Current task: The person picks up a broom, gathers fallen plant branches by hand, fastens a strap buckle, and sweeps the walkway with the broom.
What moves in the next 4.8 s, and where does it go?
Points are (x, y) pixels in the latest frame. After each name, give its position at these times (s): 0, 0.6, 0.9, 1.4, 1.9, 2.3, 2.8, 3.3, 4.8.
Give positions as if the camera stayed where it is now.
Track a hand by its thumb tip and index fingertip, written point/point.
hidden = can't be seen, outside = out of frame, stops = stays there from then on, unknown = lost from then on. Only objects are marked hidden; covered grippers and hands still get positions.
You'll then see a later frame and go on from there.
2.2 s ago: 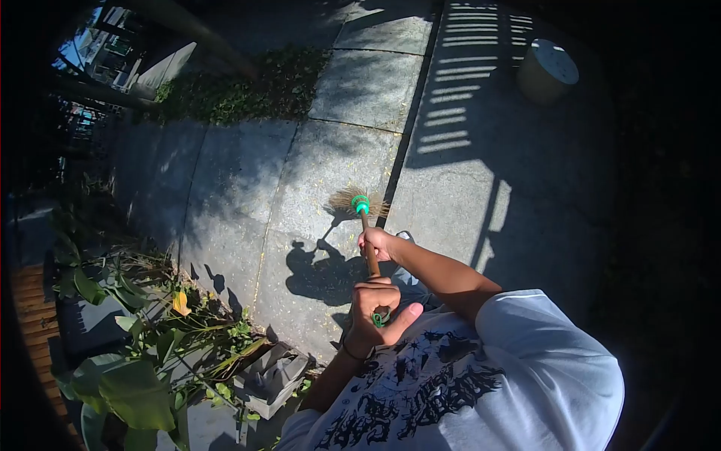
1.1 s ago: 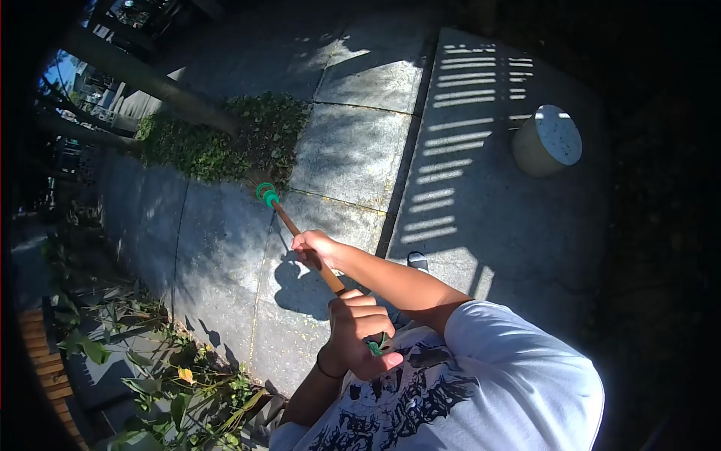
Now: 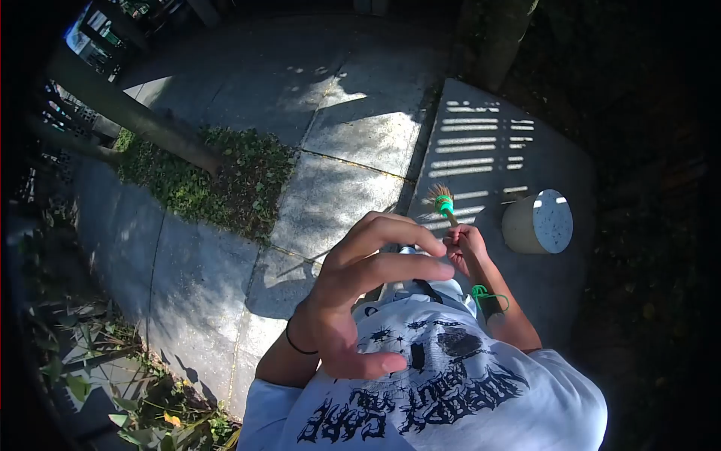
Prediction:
wooden-handled stick broom with green collar: (457, 237) (370, 136) (321, 115) (314, 103) (299, 96) (256, 94) (223, 88) (269, 89) (342, 63)
left hand: (428, 353)/(448, 272) (342, 110)/(333, 133) (287, 108)/(280, 120) (273, 93)/(269, 106) (262, 83)/(259, 90) (242, 93)/(235, 94) (199, 77)/(199, 85) (242, 68)/(241, 79) (312, 29)/(311, 44)
right hand: (450, 228)/(459, 232) (367, 151)/(365, 152) (323, 133)/(323, 133) (319, 128)/(317, 129) (303, 124)/(303, 125) (262, 114)/(263, 114) (232, 104)/(233, 104) (285, 106)/(286, 105) (353, 86)/(353, 86)

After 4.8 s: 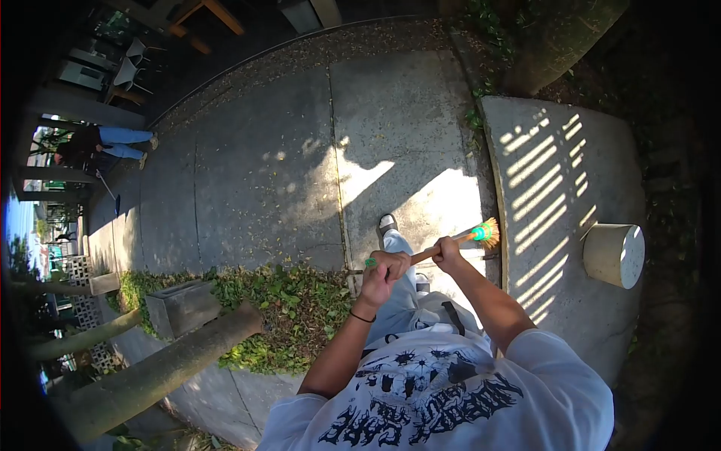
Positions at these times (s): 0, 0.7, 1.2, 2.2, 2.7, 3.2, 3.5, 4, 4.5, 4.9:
wooden-handled stick broom with green collar: (434, 250) (319, 186) (297, 125) (410, 31) (406, 24) (356, 5) outside (277, 8) outside outside
left hand: (377, 265)/(384, 280) (215, 180)/(234, 213) (277, 134)/(252, 150) (423, 2)/(405, 16) outside/(398, 9) outside outside outside outside outside
right hand: (437, 242)/(438, 242) (340, 197)/(343, 200) (300, 155)/(306, 157) (400, 63)/(398, 63) (402, 53)/(399, 53) (357, 38)/(355, 38) (345, 25)/(347, 24) (272, 45)/(277, 43) (373, 23)/(376, 22) outside

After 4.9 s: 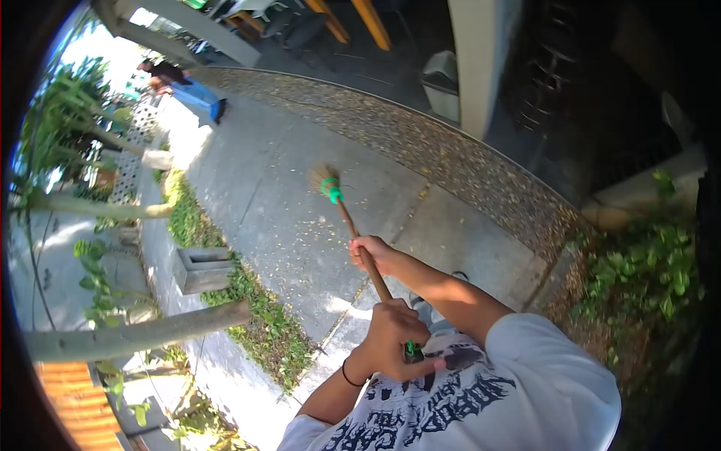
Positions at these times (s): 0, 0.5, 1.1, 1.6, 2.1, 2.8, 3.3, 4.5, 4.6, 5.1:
wooden-handled stick broom with green collar: (364, 254) (402, 270) (325, 247) (300, 204) (290, 175) (266, 119) (374, 177) (517, 202) (506, 193) (467, 233)
left hand: (441, 361)/(403, 349) (355, 251)/(352, 278) (249, 289)/(259, 283) (306, 242)/(288, 248) (218, 190)/(231, 201) (259, 114)/(247, 127) (286, 161)/(300, 182) (523, 205)/(505, 225) (535, 235)/(503, 244) (427, 203)/(431, 238)
right hand: (351, 246)/(358, 249) (426, 261)/(426, 266) (365, 238)/(368, 242) (315, 211)/(318, 209) (327, 179)/(328, 180) (275, 142)/(278, 143) (417, 183)/(417, 185) (504, 205)/(507, 207) (487, 198)/(493, 199) (471, 236)/(477, 234)

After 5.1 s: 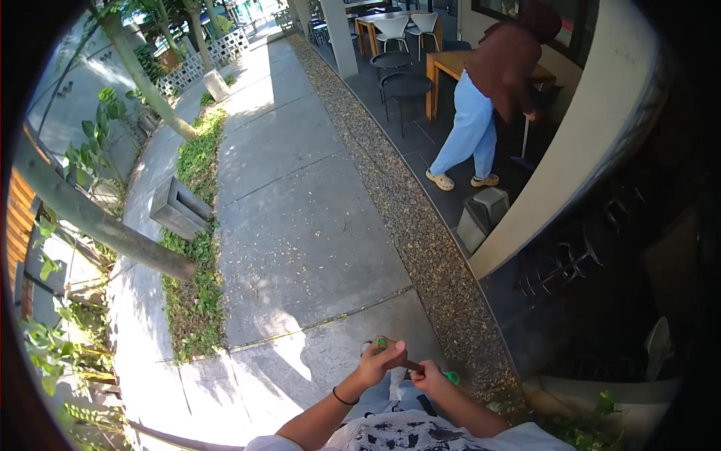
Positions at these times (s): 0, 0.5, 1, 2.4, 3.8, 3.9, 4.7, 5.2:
wooden-handled stick broom with green collar: (415, 366) (329, 300) (334, 253) (266, 117) (208, 258) (222, 277) (248, 208) (194, 290)
left hand: (400, 341)/(385, 365) (302, 377)/(288, 356) (326, 226)/(308, 237) (267, 107)/(254, 113) (234, 258)/(228, 274) (245, 278)/(245, 294) (283, 200)/(274, 207) (217, 286)/(214, 297)
right hand: (416, 363)/(422, 365) (339, 297)/(344, 300) (346, 262)/(348, 263) (275, 127)/(280, 130) (209, 215)/(230, 224) (208, 226)/(230, 233) (239, 217)/(249, 200) (213, 283)/(217, 268)

